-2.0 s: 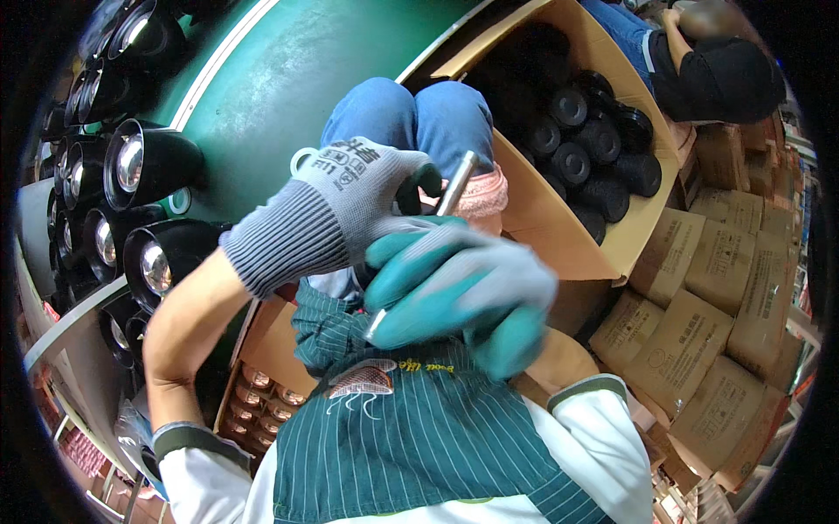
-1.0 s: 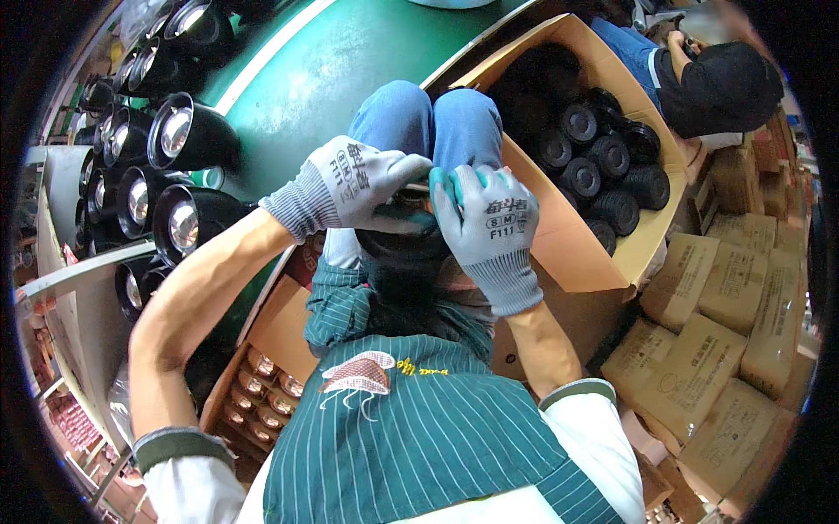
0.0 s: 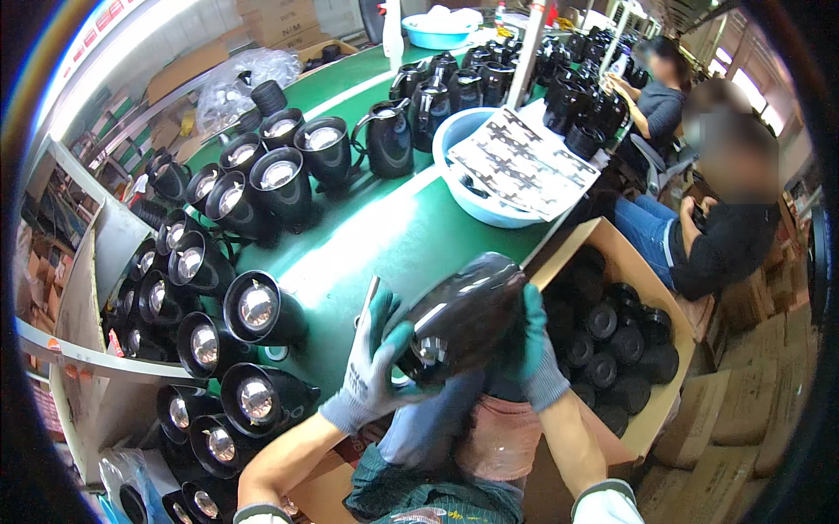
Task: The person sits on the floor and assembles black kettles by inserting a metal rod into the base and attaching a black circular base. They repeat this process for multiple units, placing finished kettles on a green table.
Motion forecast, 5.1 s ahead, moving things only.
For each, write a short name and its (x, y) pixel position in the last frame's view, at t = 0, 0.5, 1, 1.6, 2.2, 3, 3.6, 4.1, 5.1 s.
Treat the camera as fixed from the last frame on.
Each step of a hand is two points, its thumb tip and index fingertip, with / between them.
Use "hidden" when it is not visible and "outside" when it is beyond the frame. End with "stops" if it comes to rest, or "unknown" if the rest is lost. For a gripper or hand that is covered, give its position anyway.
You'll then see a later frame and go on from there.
black kettle: (461, 318) (402, 172) (400, 154) (407, 136) stops
black kettle: (326, 153) (326, 153) (326, 134) (345, 152) (446, 424) (356, 428) (413, 428) (439, 422) (445, 461)
black circular base: hidden hidden hidden hidden hidden hidden (557, 375) (516, 434) (522, 455)
left hand: (437, 390)/(411, 321) (404, 170)/(385, 147) (323, 148)/(320, 123) (313, 202)/(322, 175) (369, 436)/(368, 405) (393, 421)/(388, 393) (417, 406)/(415, 381) (401, 414)/(406, 392) (371, 433)/(372, 418)
right hand: (530, 290)/(496, 286) (420, 198)/(389, 210) (418, 164)/(396, 171) (393, 227)/(400, 157) outside/(538, 507) (551, 365)/(576, 359) (543, 370)/(579, 362) (507, 483)/(527, 390) (522, 464)/(515, 397)

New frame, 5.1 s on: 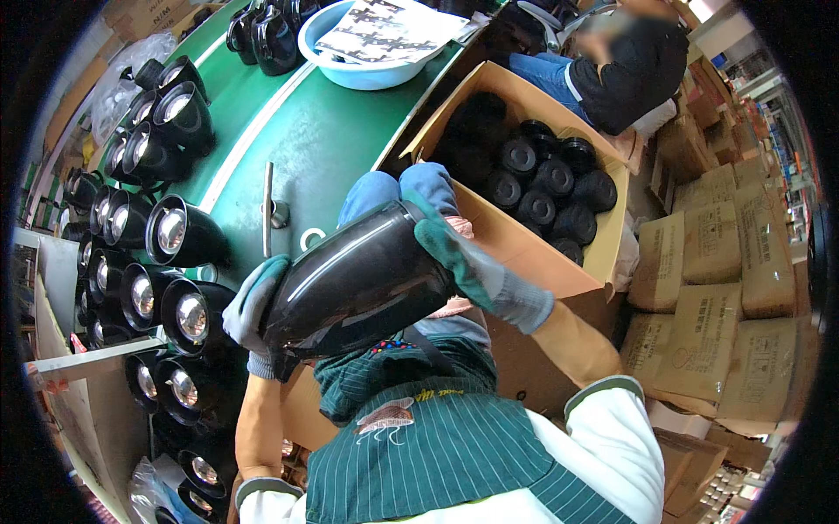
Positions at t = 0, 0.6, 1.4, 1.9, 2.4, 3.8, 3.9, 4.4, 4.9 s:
metal T-handle wrench: (270, 211) (270, 211) (270, 211) (270, 211) (270, 211) (270, 211) (270, 211) (279, 189) (396, 240)
black kettle: (357, 284) (361, 306) (328, 292) (351, 296) (332, 290) (439, 259) (436, 261) (379, 294) (399, 309)
black circular base: (433, 249) (448, 286) (412, 258) (436, 263) (410, 259) (458, 197) (445, 206) (381, 263) (409, 273)
left hand: (282, 285)/(275, 265) (311, 287)/(317, 269) (269, 284)/(258, 261) (281, 287)/(276, 260) (279, 285)/(274, 265) (359, 312)/(363, 270) (354, 309)/(362, 271) (289, 206)/(274, 190) (404, 270)/(376, 221)
right hand: (427, 248)/(406, 194) (424, 357)/(423, 240) (416, 308)/(403, 228) (416, 267)/(399, 241) (417, 314)/(402, 212) (497, 215)/(456, 172) (478, 228)/(448, 180) (391, 308)/(398, 203) (430, 171)/(388, 174)

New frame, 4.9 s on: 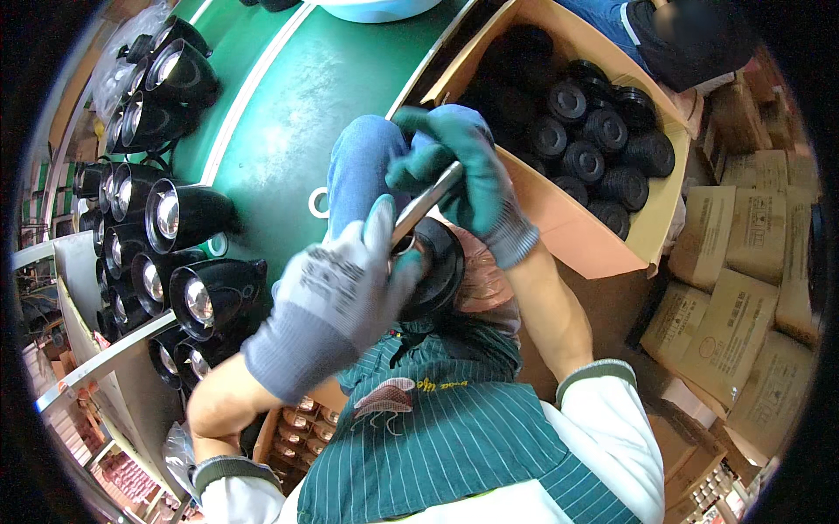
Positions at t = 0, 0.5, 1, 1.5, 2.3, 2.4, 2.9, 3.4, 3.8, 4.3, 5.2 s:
metal T-handle wrench: (404, 225) (392, 240) (376, 249) (387, 240) (268, 172) stops
black kettle: (422, 282) (422, 282) (422, 282) (422, 282) (415, 273) (432, 252) (262, 66) (252, 6) stops
black kettle: hidden hidden hidden hidden hidden hidden (177, 32) (177, 32) (182, 28) (154, 14) (341, 169)
black circular base: (419, 267) (413, 267) (381, 277) (381, 260) (404, 257) (424, 240) (292, 34) hidden hidden hidden hidden
left hand: (411, 269)/(378, 203) (413, 258)/(354, 169) (402, 185)/(427, 133) (472, 178)/(504, 158) (279, 194)/(255, 187) (287, 207)/(248, 189) (258, 102)/(218, 74) outside (169, 22)/(168, 22) (116, 55)/(120, 29) (324, 204)/(316, 166)
right hand: (453, 132)/(400, 131) (408, 163)/(373, 165) (448, 356)/(443, 337) (361, 386)/(356, 354) (418, 322)/(418, 245) (435, 311)/(453, 222) (390, 51)/(347, 81) (392, 58)/(349, 82) (387, 61)/(347, 89) (273, 59)/outside (440, 257)/(451, 192)

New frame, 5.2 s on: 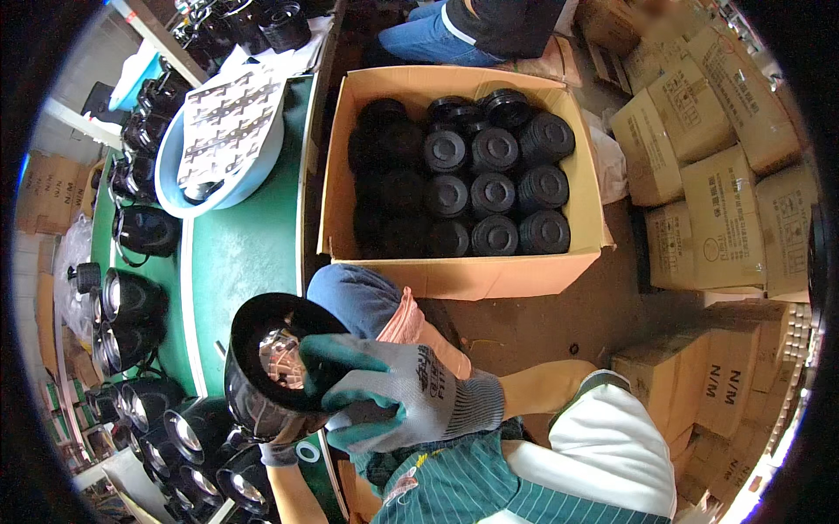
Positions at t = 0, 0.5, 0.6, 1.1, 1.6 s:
black kettle: (279, 367) (246, 401) (267, 391) (301, 352) (321, 416)
black circular base: hidden hidden hidden (304, 268) (347, 422)
black circular base: hidden hidden hidden (304, 268) (347, 422)
left hand: (290, 384)/(268, 357) (298, 384)/(284, 363) (298, 377)/(287, 355) (302, 377)/(297, 357) (302, 412)/(305, 392)
right hand: (347, 442)/(332, 390) (384, 209)/(407, 169) (394, 204)/(419, 162) (350, 328)/(294, 205) (402, 464)/(307, 383)

